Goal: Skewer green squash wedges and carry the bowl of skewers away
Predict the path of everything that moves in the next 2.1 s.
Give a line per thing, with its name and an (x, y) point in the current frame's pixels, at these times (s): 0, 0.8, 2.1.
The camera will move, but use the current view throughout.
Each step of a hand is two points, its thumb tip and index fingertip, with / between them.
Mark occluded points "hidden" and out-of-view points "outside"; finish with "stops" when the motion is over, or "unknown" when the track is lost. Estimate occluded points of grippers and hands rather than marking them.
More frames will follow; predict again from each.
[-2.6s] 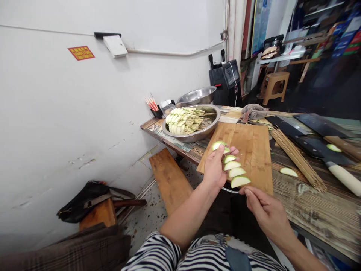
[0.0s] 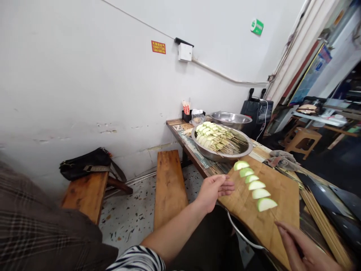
left hand: (226, 176)/(230, 180) (201, 184)/(204, 186) (199, 225)/(200, 220)

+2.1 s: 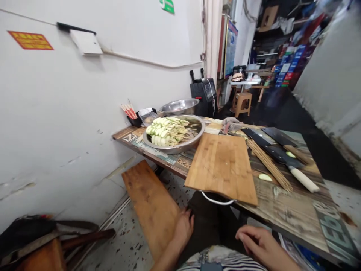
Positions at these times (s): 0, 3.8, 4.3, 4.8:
steel bowl of squash skewers: (174, 133) (180, 126) (179, 129) (180, 132)
left hand: (191, 215)/(191, 209) (165, 150)/(166, 151) (171, 149)/(169, 150) (170, 149)/(167, 151)

